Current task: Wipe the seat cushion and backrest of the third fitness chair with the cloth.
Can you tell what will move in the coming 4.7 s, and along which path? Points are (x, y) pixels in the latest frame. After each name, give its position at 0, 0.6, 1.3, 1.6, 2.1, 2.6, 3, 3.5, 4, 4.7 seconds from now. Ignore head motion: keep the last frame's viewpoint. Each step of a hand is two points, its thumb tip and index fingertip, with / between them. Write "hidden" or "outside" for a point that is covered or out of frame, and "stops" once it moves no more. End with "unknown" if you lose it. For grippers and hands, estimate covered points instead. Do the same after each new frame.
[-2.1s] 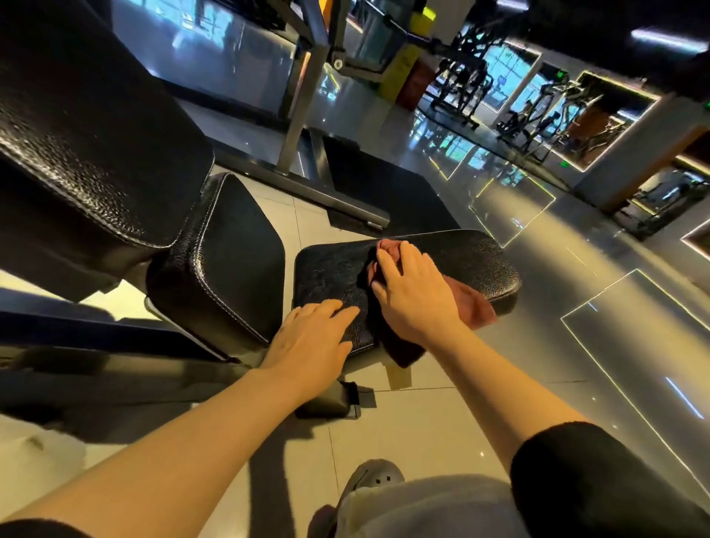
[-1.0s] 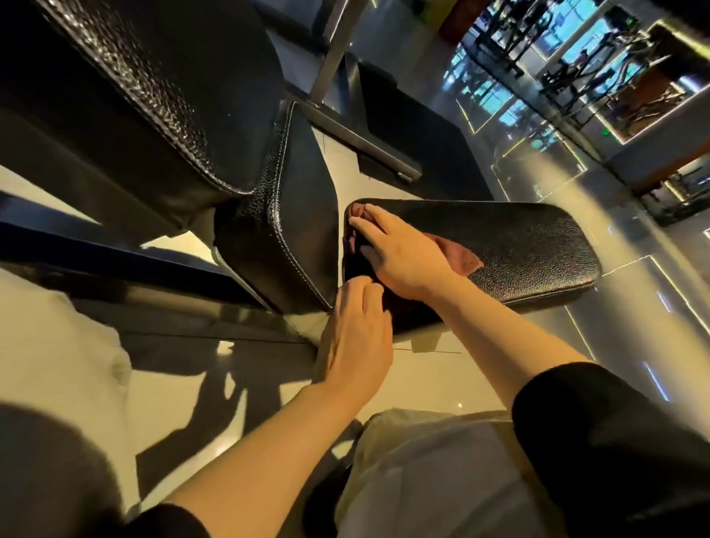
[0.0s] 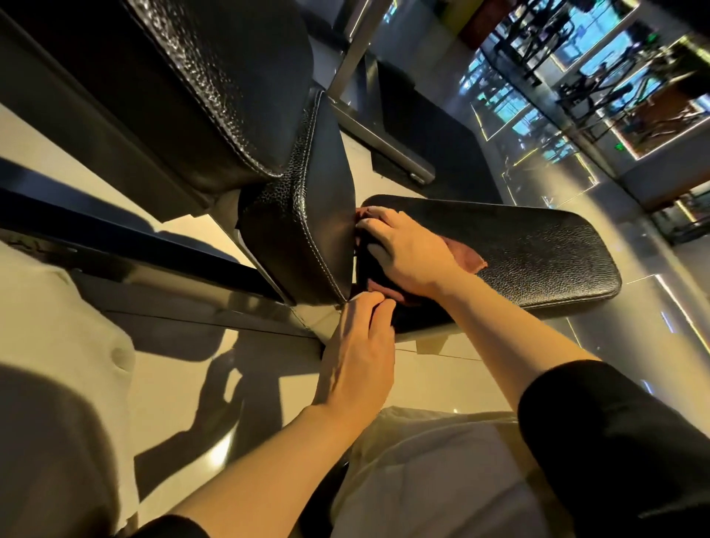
reddish-brown cloth: (419, 253) (456, 258) (402, 302) (432, 284) (412, 300) (410, 303) (481, 286) (549, 287) (582, 308) (494, 274)
left hand: (379, 334)/(383, 305) (371, 371)/(383, 320) (361, 385)/(369, 337) (356, 384)/(368, 327) (355, 387)/(356, 321) (358, 383)/(363, 318) (371, 376)/(380, 319) (412, 364)/(425, 317) (450, 354)/(463, 307) (409, 345)/(416, 299)
right hand: (371, 242)/(361, 220) (434, 237)/(430, 215) (378, 300)/(368, 275) (416, 276)/(417, 247) (403, 305)/(394, 275) (402, 310)/(397, 267) (477, 297)/(474, 264) (532, 313)/(526, 271) (586, 298)/(578, 259) (475, 290)/(492, 246)

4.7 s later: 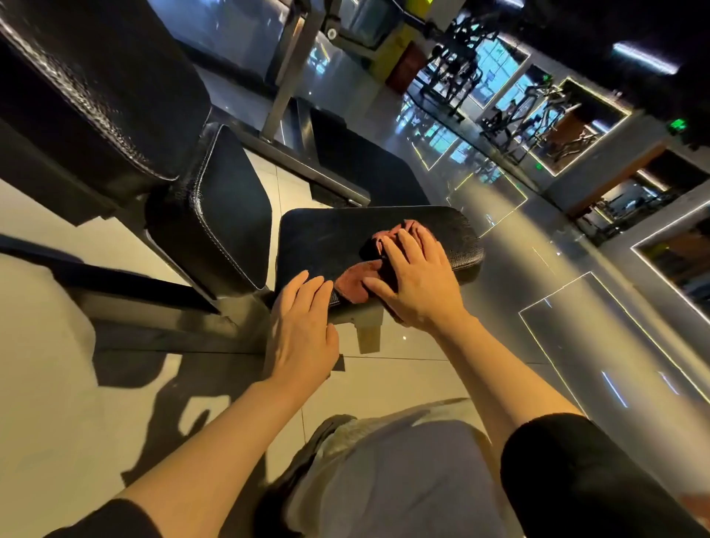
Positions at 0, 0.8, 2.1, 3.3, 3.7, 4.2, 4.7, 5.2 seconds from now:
reddish-brown cloth: (386, 257) (366, 261) (306, 248) (387, 231) (452, 240) (447, 227) (409, 224) (372, 231)
left hand: (324, 327)/(325, 286) (301, 347)/(297, 300) (296, 307)/(300, 292) (358, 292)/(362, 266) (382, 293)/(387, 263) (377, 292)/(377, 263) (346, 296)/(343, 269) (321, 300)/(319, 278)
right hand: (371, 271)/(384, 237) (362, 262)/(364, 247) (288, 242)/(289, 228) (379, 223)/(384, 211) (452, 244)/(454, 230) (437, 207)/(446, 206) (398, 222)/(405, 213) (356, 230)/(361, 220)

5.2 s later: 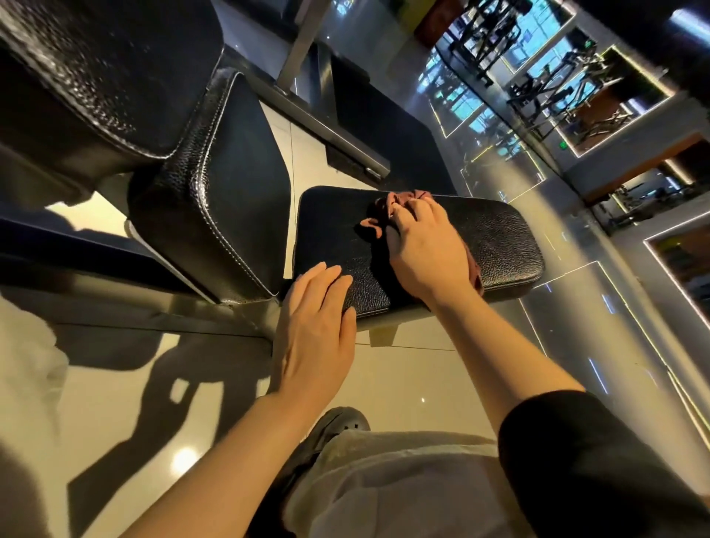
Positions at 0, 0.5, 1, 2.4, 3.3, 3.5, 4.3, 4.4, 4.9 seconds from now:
reddish-brown cloth: (410, 224) (378, 231) (347, 231) (326, 294) (349, 267) (385, 255) (394, 245) (441, 246) (474, 249)
left hand: (346, 307)/(345, 278) (339, 311)/(336, 284) (325, 318)/(321, 289) (294, 366)/(288, 306) (308, 354)/(303, 296) (309, 353)/(307, 300) (342, 349)/(349, 303) (349, 351)/(359, 305) (371, 342)/(380, 295)
right hand: (392, 222)/(397, 208) (357, 226)/(361, 212) (325, 227)/(329, 207) (345, 342)/(322, 301) (347, 277)/(344, 257) (366, 271)/(371, 233) (395, 265)/(388, 239) (435, 259)/(432, 239) (468, 262)/(466, 248)

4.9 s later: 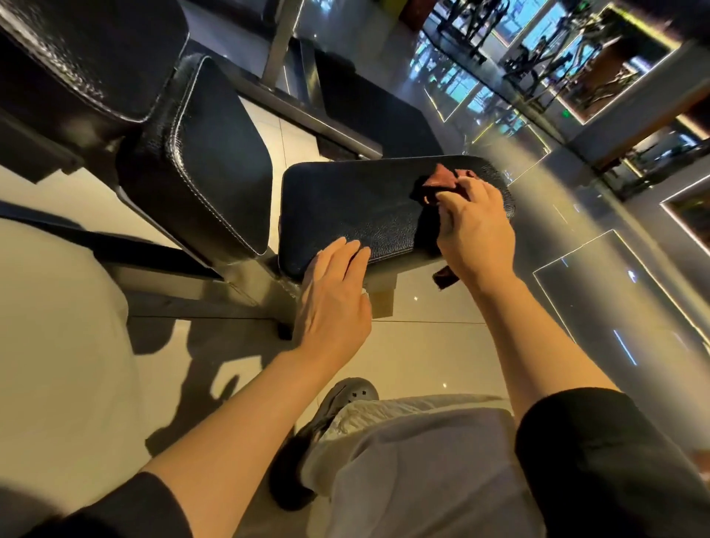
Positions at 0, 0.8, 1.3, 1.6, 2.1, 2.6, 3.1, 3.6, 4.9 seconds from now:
reddish-brown cloth: (447, 200) (455, 187) (402, 202) (370, 212) (308, 226) (298, 269) (376, 252) (364, 213) (309, 201)
left hand: (358, 295)/(362, 250) (356, 267)/(351, 235) (322, 289)/(315, 252) (304, 303)/(300, 261) (291, 326)/(286, 272) (280, 335)/(283, 299) (293, 326)/(289, 271) (313, 300)/(305, 255) (316, 265)/(312, 246)
right hand: (443, 212)/(441, 200) (421, 182)/(424, 180) (350, 192)/(355, 193) (312, 202)/(315, 198) (319, 251)/(300, 232) (330, 301)/(306, 289) (393, 276)/(379, 258) (369, 243)/(353, 212) (314, 217)/(309, 178)

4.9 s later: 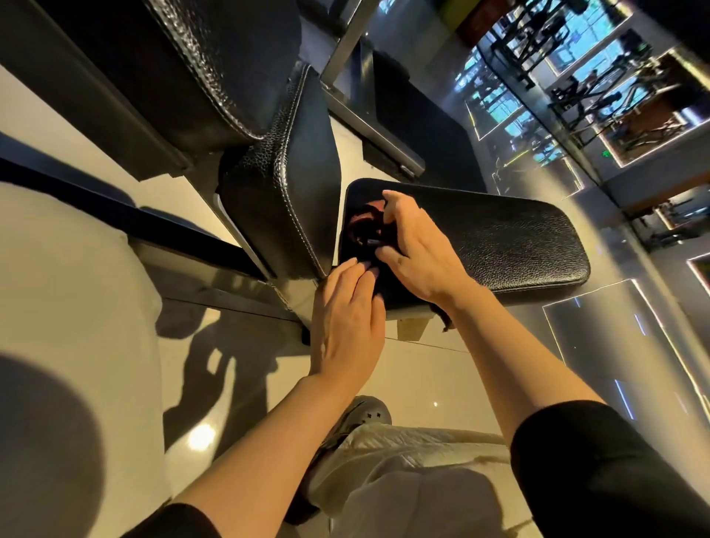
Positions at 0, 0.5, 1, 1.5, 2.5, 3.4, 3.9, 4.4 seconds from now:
reddish-brown cloth: (375, 225) (395, 219) (460, 213) (361, 215) (360, 250) (370, 208) (418, 222) (497, 241)
left hand: (372, 293)/(370, 272) (376, 291)/(380, 268) (399, 283)/(399, 266) (361, 301)/(360, 276) (350, 316)/(352, 282) (356, 313)/(364, 285) (388, 308)/(398, 287) (384, 315)/(396, 289)
right hand: (378, 243)/(378, 202) (390, 224)/(387, 200) (453, 214)/(453, 198) (357, 229)/(343, 213) (352, 283)/(343, 248) (372, 217)/(371, 196) (414, 238)/(413, 214) (484, 267)/(490, 245)

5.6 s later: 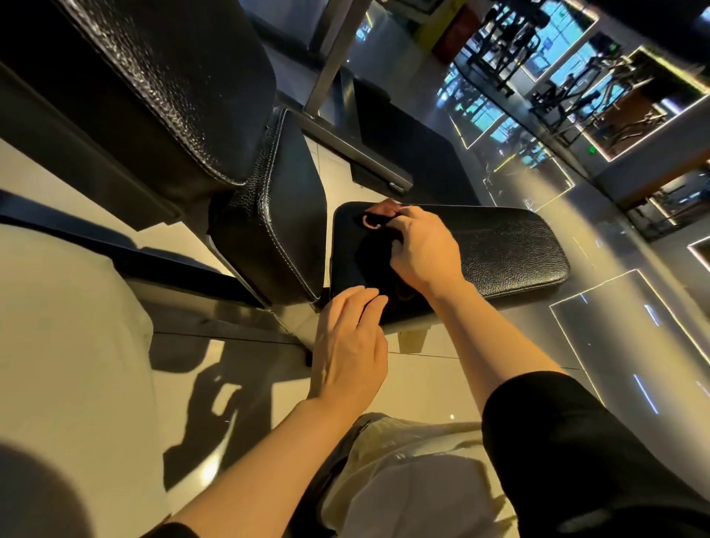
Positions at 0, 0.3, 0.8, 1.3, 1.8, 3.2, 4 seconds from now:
reddish-brown cloth: (388, 222) (478, 223) (466, 299) (453, 273) (510, 246) (348, 305) (369, 345)
left hand: (373, 326)/(381, 299) (398, 335)/(407, 304) (440, 351)/(433, 278) (439, 283)/(438, 232) (384, 311)/(381, 275) (313, 356)/(322, 321) (313, 351)/(352, 301)
right hand: (398, 236)/(386, 221) (480, 245)/(475, 228) (454, 310)/(461, 269) (441, 284)/(456, 239) (474, 265)/(495, 221) (354, 340)/(335, 311) (368, 362)/(383, 322)

